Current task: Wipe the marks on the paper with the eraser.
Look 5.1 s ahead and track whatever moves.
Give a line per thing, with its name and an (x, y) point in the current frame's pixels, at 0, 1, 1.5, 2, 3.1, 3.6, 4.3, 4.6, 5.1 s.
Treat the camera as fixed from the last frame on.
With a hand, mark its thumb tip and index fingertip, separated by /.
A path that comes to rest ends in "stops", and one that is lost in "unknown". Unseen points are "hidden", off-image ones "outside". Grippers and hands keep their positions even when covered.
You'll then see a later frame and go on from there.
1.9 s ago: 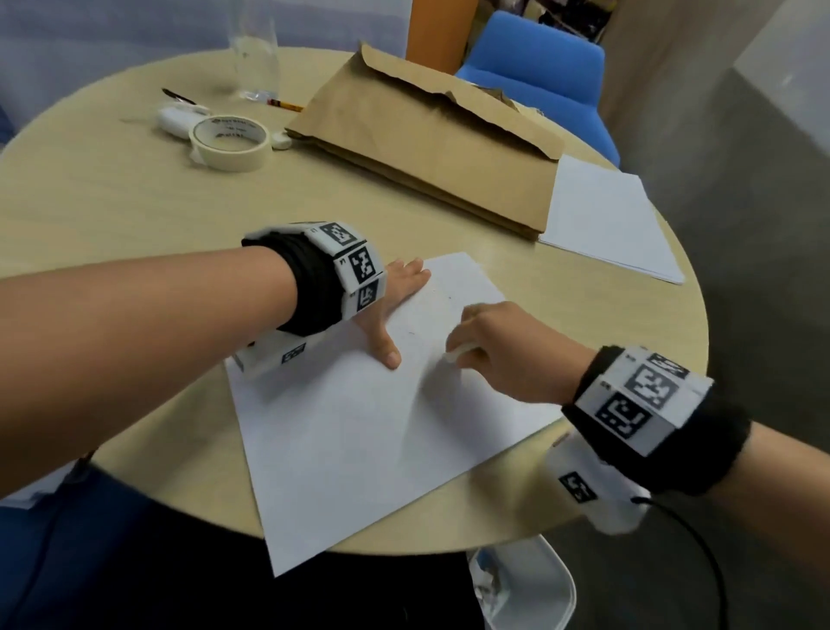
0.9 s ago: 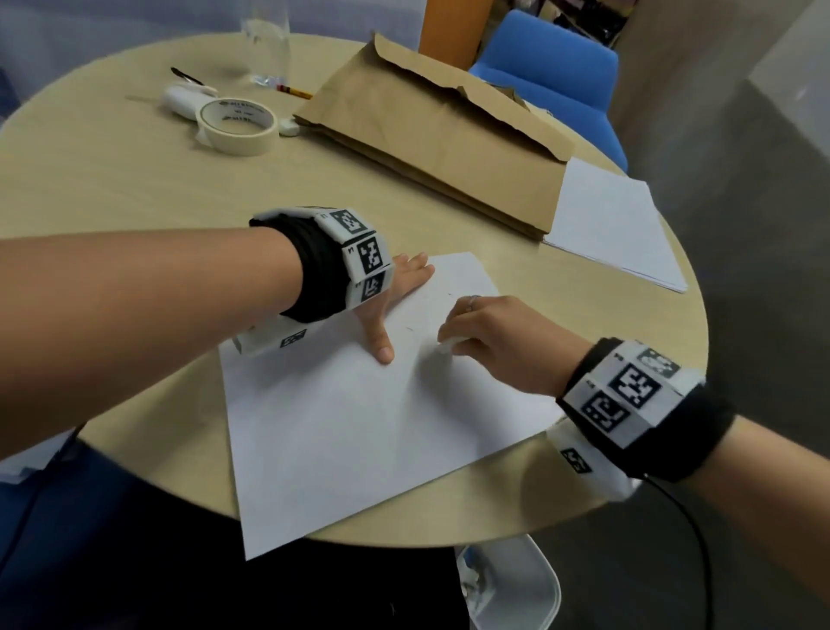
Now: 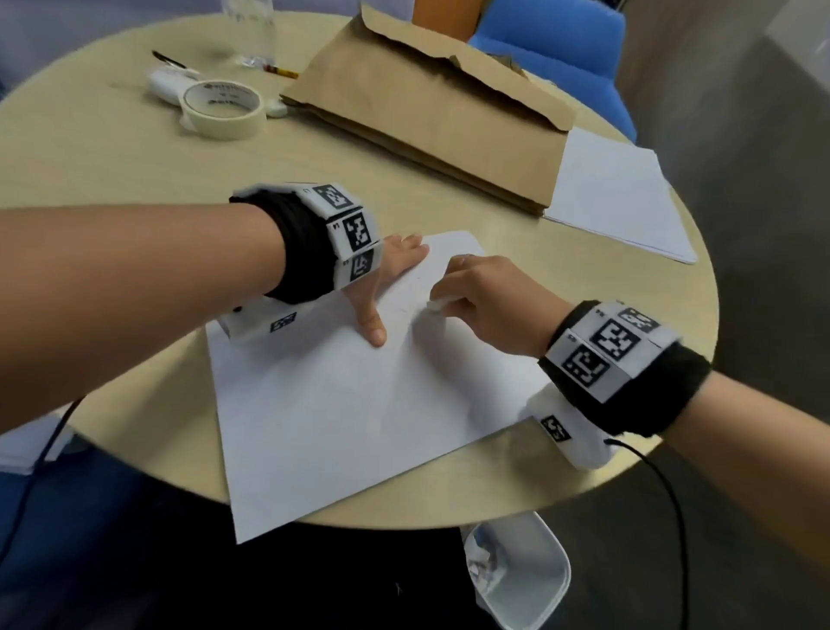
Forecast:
white stick eraser: (440, 304) (573, 240) (560, 280) (551, 287) (519, 252) (507, 251) (444, 278) (415, 313) (423, 292)
white paper sheet with faint marks: (367, 383) (398, 371) (454, 369) (453, 360) stops
left hand: (379, 340)/(421, 237) (418, 340)/(403, 231) (472, 322)/(470, 242) (409, 316)/(378, 234) (389, 320)/(405, 225) (389, 322)/(405, 228) (379, 364)/(428, 254) (379, 361)/(428, 251) (377, 358)/(427, 249)
right hand: (450, 301)/(437, 308) (581, 234)/(571, 247) (564, 275)/(553, 279) (552, 282)/(547, 290) (525, 243)/(498, 245) (514, 242)/(492, 243) (443, 271)/(465, 295) (407, 304)/(426, 320) (411, 291)/(424, 306)

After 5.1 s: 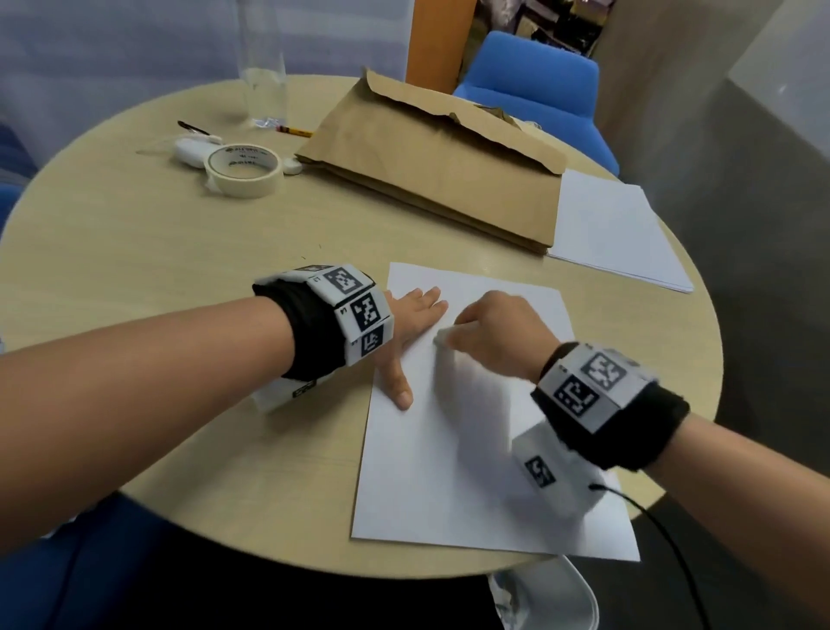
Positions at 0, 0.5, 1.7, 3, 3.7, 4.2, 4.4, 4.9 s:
white stick eraser: (445, 336) (425, 370) (451, 328) (464, 349) hidden hidden hidden hidden
left hand: (404, 402)/(443, 293) (402, 403)/(443, 294) (423, 399)/(452, 305) stops
right hand: (434, 336)/(447, 350) (414, 373)/(431, 381) (449, 328)/(449, 330) (464, 342)/(459, 345) (562, 360)/(544, 371) (580, 363)/(561, 376) (498, 341)/(488, 336) (454, 333)/(439, 337)

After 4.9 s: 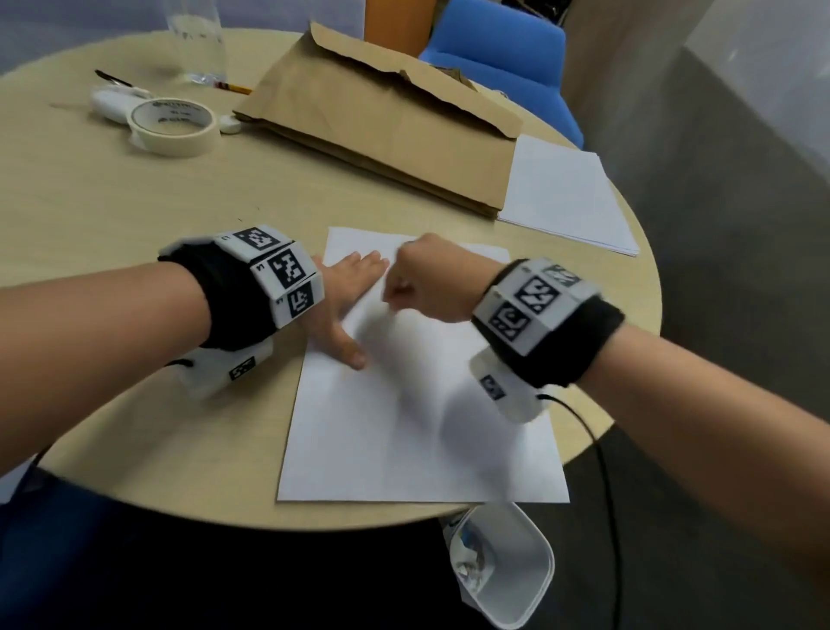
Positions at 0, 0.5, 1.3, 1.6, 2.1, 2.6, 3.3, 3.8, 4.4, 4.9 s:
white stick eraser: hidden hidden (503, 319) (493, 340) (493, 345) (496, 315) (431, 312) (476, 314) (523, 306) (385, 301)
left hand: (364, 363)/(382, 268) (362, 364)/(382, 259) (487, 375)/(486, 290) (478, 378)/(486, 283) (475, 384)/(486, 285) (476, 384)/(487, 283) (378, 356)/(421, 259) (385, 359)/(424, 260) (391, 357)/(421, 260) (335, 351)/(372, 253)
right hand: (394, 293)/(382, 299) (422, 297)/(410, 301) (507, 309)/(506, 325) (492, 331)/(508, 355) (492, 334)/(506, 355) (491, 306)/(498, 318) (425, 305)/(463, 307) (472, 306)/(499, 299) (521, 299)/(554, 304) (389, 273)/(362, 304)

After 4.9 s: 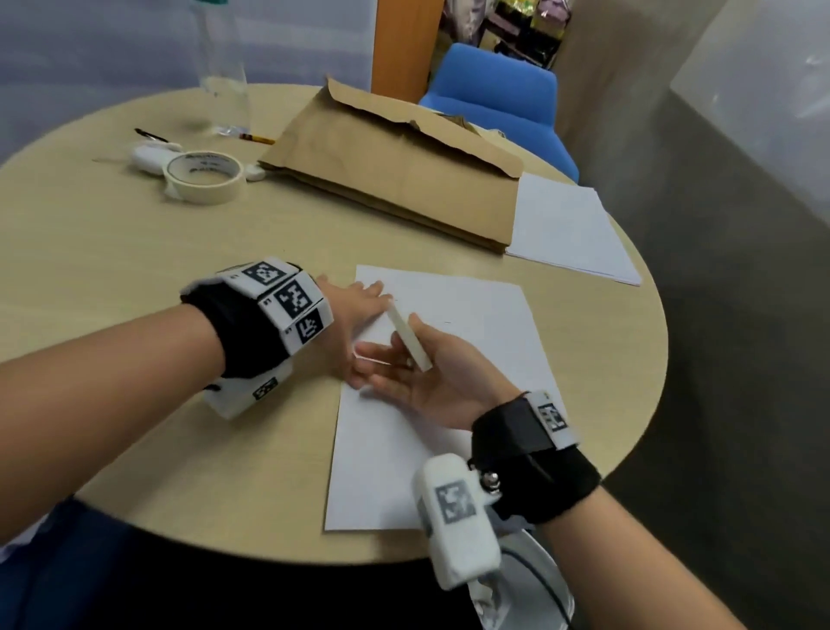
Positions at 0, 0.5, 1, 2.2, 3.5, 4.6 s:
white stick eraser: (409, 336) (422, 309) (471, 328) (523, 338) (458, 317) (447, 316)
left hand: (359, 384)/(390, 289) (352, 391)/(390, 293) (354, 388)/(386, 290) (394, 386)/(378, 310) (383, 398)/(409, 314) (411, 389)/(427, 323)
right hand: (411, 310)/(388, 341) (433, 291)/(404, 304) (480, 310)/(461, 325) (525, 324)/(514, 339) (454, 304)/(457, 329) (445, 311)/(457, 338)

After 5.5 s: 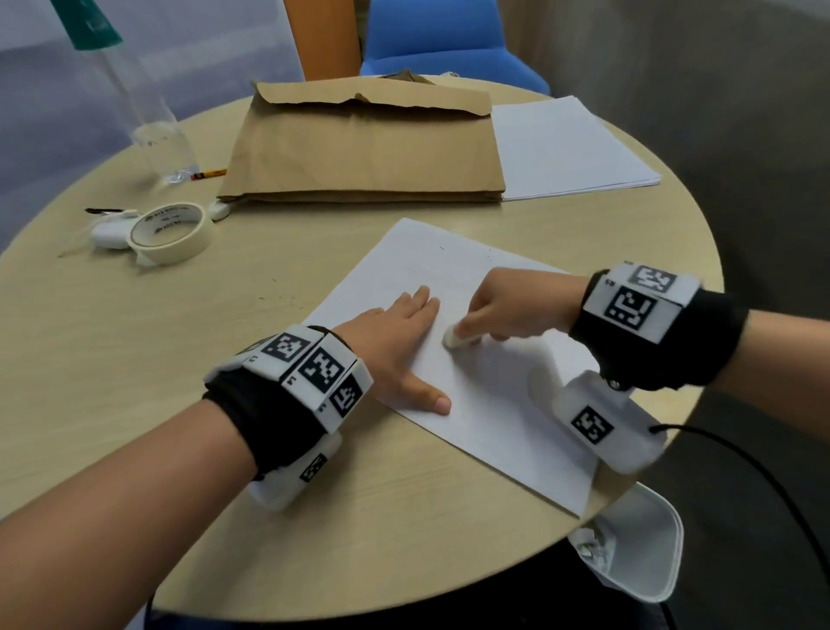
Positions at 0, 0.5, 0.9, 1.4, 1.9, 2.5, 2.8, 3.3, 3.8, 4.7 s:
white stick eraser: (456, 338) (449, 351) (447, 387) (468, 343) (509, 299) (494, 320) (479, 343) (517, 290) (466, 334) (450, 353)
left hand: (450, 405)/(439, 290) (448, 409)/(436, 293) (446, 414)/(436, 294) (447, 417)/(436, 294) (447, 418)/(439, 293) (445, 420)/(437, 295) (445, 421)/(437, 295) (445, 420)/(435, 296) (443, 422)/(435, 298) (438, 429)/(440, 298)
right hand: (444, 337)/(480, 349) (437, 351)/(478, 362) (437, 394)/(476, 395) (454, 348)/(493, 350) (501, 295)/(525, 310) (484, 315)/(512, 322) (474, 334)/(501, 343) (512, 285)/(534, 294) (451, 326)/(492, 329) (427, 367)/(451, 369)

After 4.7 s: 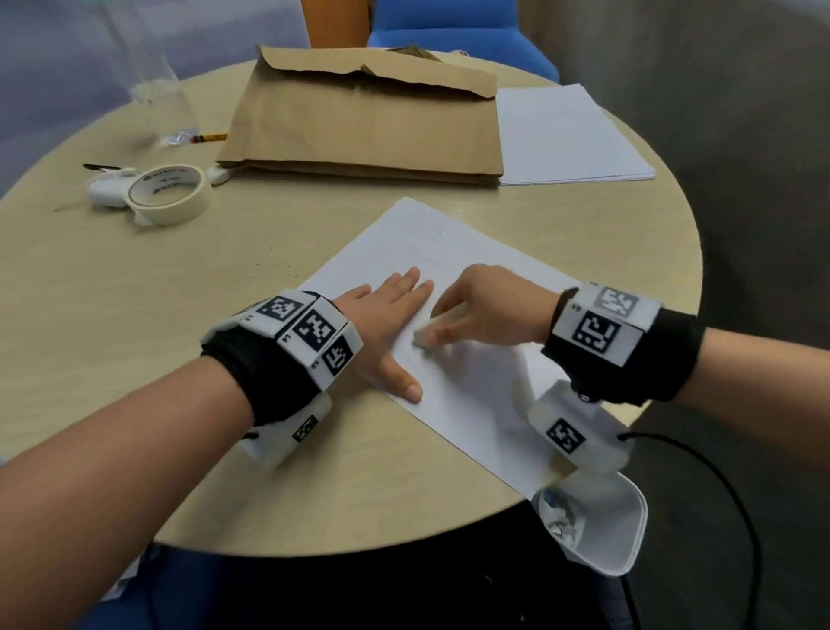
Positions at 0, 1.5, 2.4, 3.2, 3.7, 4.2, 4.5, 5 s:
white stick eraser: (437, 326) (439, 357) (432, 335) (440, 337) (429, 331) (450, 365) (449, 306) (453, 320)
right hand: (414, 338)/(437, 341) (419, 368)/(457, 382) (410, 345)/(433, 351) (431, 349)/(415, 338) (418, 347)/(406, 337) (442, 378)/(427, 373) (427, 316)/(430, 314) (440, 331)/(431, 323)

